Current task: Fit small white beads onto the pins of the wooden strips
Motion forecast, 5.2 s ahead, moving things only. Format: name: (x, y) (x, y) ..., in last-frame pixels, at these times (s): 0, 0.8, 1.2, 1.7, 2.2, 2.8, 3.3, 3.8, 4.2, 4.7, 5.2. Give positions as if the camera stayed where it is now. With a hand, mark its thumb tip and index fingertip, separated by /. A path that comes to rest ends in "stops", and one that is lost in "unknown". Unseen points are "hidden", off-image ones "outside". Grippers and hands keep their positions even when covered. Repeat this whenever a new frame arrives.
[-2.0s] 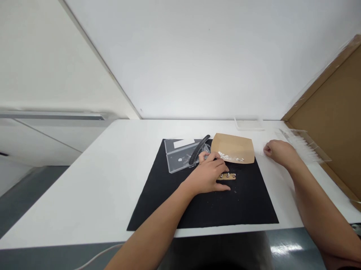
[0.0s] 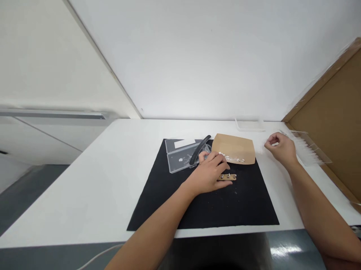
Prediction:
wooden strip with metal pins: (226, 177) (226, 177) (226, 177) (226, 177) (226, 177) (226, 177) (226, 177) (214, 176) (213, 176) (217, 177) (221, 176)
small white bead: (275, 144) (235, 165) (234, 165) (233, 166) (233, 165) hidden hidden (209, 175) stops
left hand: (233, 183)/(228, 170) (234, 170)/(235, 166) (233, 170)/(233, 167) (230, 168)/(231, 167) (231, 168)/(232, 168) (233, 172)/(235, 169) (218, 167)/(220, 165) (212, 179)/(209, 176) (210, 177)/(210, 178) (209, 177)/(210, 177) (210, 176)/(212, 176)
right hand: (267, 144)/(269, 143) (236, 168)/(243, 171) (235, 167)/(242, 169) (236, 170)/(234, 166) (236, 167)/(234, 167) (238, 167)/(236, 167) (233, 168)/(232, 169) (219, 174)/(218, 175) (218, 175)/(217, 176) (227, 172)/(225, 172) (234, 167)/(233, 168)

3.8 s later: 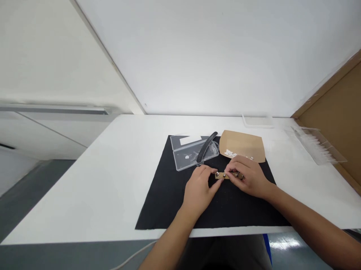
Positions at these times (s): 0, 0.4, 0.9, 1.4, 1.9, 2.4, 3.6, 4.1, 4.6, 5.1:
right hand: (228, 172)/(228, 173) (227, 173)/(226, 174) (236, 170)/(235, 170) (243, 165)/(243, 166) (242, 168)/(242, 169) stops

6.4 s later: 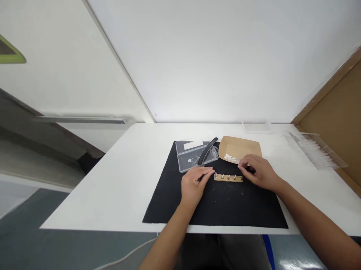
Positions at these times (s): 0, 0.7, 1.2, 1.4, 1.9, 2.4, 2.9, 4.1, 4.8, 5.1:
left hand: (212, 171)/(214, 171) (233, 148)/(231, 150) (234, 146)/(227, 149) (231, 146)/(231, 146) (229, 149)/(229, 149) (221, 178)/(217, 167) (218, 180)/(217, 174) (225, 176)/(224, 178) (227, 177)/(227, 178) (228, 180)/(226, 180)
right hand: (241, 167)/(241, 168) (246, 161)/(245, 162) (246, 162)/(246, 163) (247, 163)/(246, 164) (246, 164)/(246, 164) (243, 170)/(242, 171) (242, 172)/(241, 172) stops

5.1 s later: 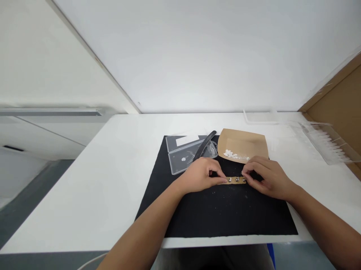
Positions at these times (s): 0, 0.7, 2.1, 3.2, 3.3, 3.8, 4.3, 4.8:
right hand: (246, 174)/(245, 175) (246, 175)/(245, 177) (238, 185)/(236, 187) (239, 178)/(240, 180) stops

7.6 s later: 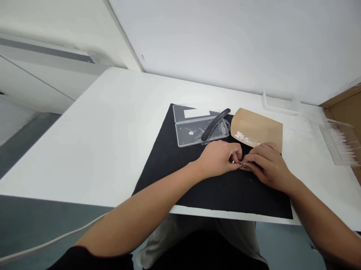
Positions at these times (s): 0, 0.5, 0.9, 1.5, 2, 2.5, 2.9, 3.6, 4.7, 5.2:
right hand: (246, 162)/(246, 162) (246, 163)/(246, 164) (247, 163)/(245, 164) (248, 165)/(246, 165) (248, 163)/(247, 162) (246, 164)/(248, 164) (245, 165)/(250, 164) (246, 165)/(250, 166) (313, 128)/(313, 134) (290, 137)/(289, 137)

